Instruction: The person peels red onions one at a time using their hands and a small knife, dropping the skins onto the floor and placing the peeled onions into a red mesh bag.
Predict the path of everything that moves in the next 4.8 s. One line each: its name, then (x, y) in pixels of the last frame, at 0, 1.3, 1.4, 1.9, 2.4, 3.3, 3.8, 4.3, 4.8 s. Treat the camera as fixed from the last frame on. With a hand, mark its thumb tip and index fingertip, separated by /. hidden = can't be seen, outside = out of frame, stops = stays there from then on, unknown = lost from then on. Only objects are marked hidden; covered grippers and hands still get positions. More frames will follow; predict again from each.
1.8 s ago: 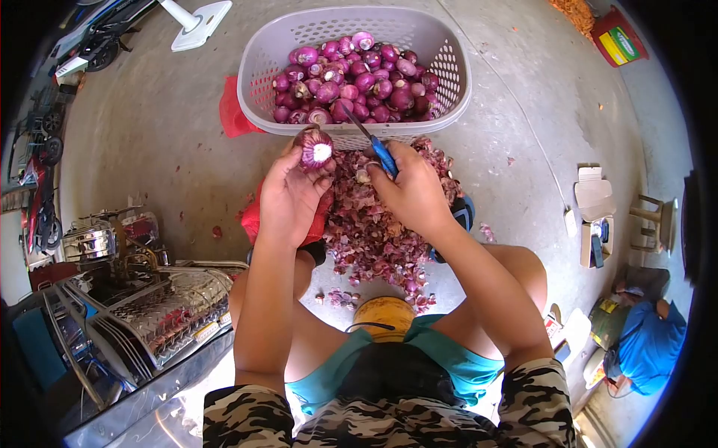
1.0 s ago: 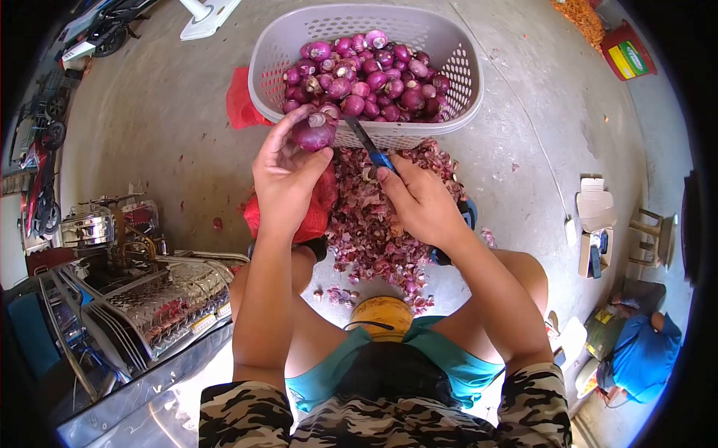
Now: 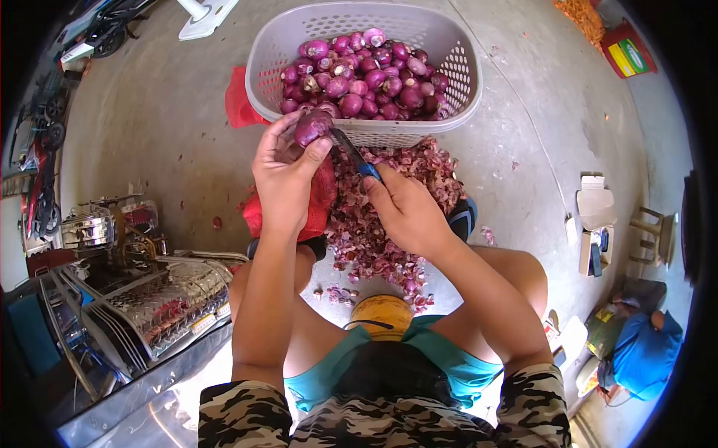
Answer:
red onion: (314, 129) (317, 130) (317, 131) (317, 132) (309, 132) (348, 156) (357, 154) (358, 151) (359, 148)
small knife with blue handle: (359, 162) (358, 161) (357, 160) (358, 157) (354, 161) (373, 140) (384, 132) (400, 121) (420, 118)
left hand: (326, 140)/(303, 114) (296, 128)/(304, 125) (295, 129)/(303, 126) (302, 131)/(301, 126) (295, 130)/(295, 127) (356, 149)/(340, 146) (369, 162)/(345, 149) (365, 161)/(343, 139) (363, 160)/(348, 127)
right hand: (369, 184)/(378, 186) (374, 180)/(356, 141) (374, 179)/(354, 140) (367, 175)/(356, 139) (364, 183)/(358, 144) (375, 163)/(388, 154) (378, 162)/(395, 156) (387, 151)/(397, 154) (395, 145)/(400, 144)

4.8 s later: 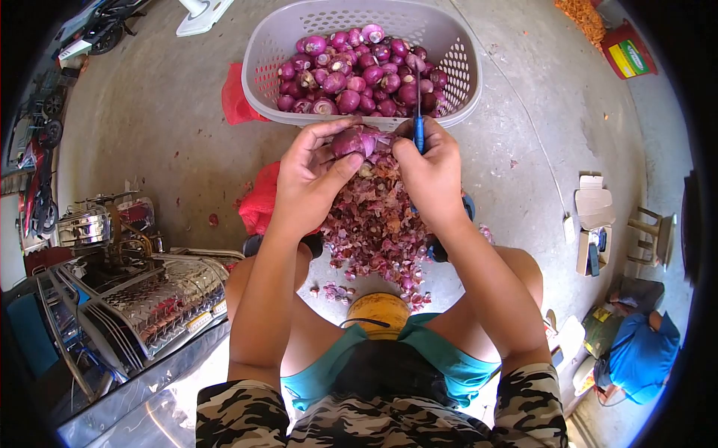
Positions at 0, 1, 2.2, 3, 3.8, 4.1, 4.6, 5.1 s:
small knife with blue handle: (418, 115) (414, 120) (393, 126) (391, 127) (396, 128) (408, 111) (409, 107) (396, 123)
left hand: (359, 159)/(345, 124) (368, 166)/(358, 126) (357, 149)/(339, 118) (370, 163)/(354, 128) (369, 166)/(358, 123) (371, 167)/(361, 127) (365, 158)/(346, 111) (365, 152)/(344, 115)
right hand: (392, 143)/(397, 142) (387, 134)/(399, 136) (397, 145)/(410, 134) (384, 148)/(399, 145) (377, 140)/(375, 134) (382, 128)/(381, 133) (384, 130)/(386, 130) (382, 140)/(391, 138)

